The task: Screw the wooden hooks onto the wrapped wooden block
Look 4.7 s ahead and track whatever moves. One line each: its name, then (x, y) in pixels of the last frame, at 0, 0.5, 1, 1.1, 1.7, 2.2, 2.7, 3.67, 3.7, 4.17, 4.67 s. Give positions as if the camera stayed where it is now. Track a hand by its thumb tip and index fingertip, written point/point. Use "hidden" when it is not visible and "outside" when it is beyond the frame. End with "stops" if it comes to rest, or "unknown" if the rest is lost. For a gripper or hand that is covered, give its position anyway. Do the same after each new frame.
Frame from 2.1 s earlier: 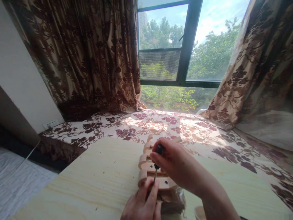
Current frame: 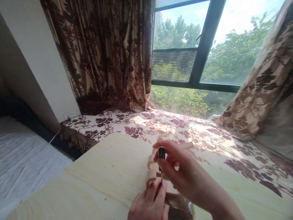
black-handled screwdriver: (162, 162) (160, 163) (160, 159) (160, 160) (162, 162) (167, 161) (166, 162) (172, 165) (174, 166) (173, 171) (163, 174)
right hand: (161, 162)/(155, 151) (161, 160)/(154, 153) (157, 159)/(159, 160) (159, 160)/(157, 158) (159, 159)/(161, 160) (164, 156)/(164, 154) (161, 160)/(161, 156) (172, 161)/(169, 160) (173, 161)/(171, 162) (177, 174)/(183, 176) (168, 169)/(169, 174)

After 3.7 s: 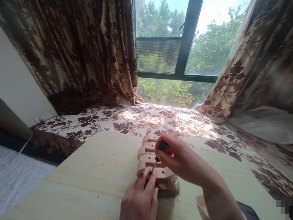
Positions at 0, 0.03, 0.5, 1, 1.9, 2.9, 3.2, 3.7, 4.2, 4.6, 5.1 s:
black-handled screwdriver: (159, 155) (161, 156) (160, 160) (152, 165) (155, 162) (153, 160) (151, 163) (152, 159) (151, 155) (149, 154) (152, 156)
right hand: (159, 151)/(156, 151) (160, 152)/(158, 153) (164, 162)/(169, 162) (155, 159)/(157, 163) (156, 156)/(158, 160) (151, 156)/(154, 159) (151, 157)/(156, 161) (155, 156)/(157, 158) (152, 157)/(155, 156) (152, 156)/(153, 156) (153, 158)/(156, 158)

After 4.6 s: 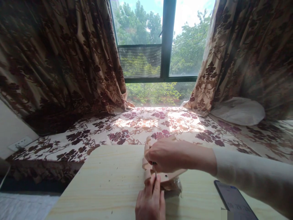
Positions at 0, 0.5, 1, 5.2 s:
right hand: (158, 165)/(158, 164) (159, 167)/(160, 165) (153, 172)/(158, 175) (158, 167)/(159, 168)

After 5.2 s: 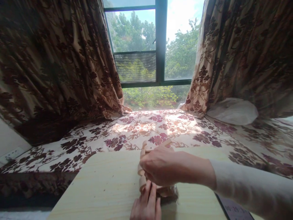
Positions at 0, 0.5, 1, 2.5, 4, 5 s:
right hand: (152, 173)/(154, 175) (149, 179)/(152, 179) (148, 172)/(150, 174) (147, 168)/(151, 170) (152, 170)/(154, 173) (150, 171)/(152, 173)

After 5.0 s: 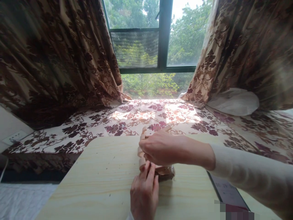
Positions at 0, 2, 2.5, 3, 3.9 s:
right hand: (149, 153)/(151, 155) (143, 154)/(143, 155) (145, 157)/(140, 154) (147, 147)/(147, 147) (145, 153)/(146, 153)

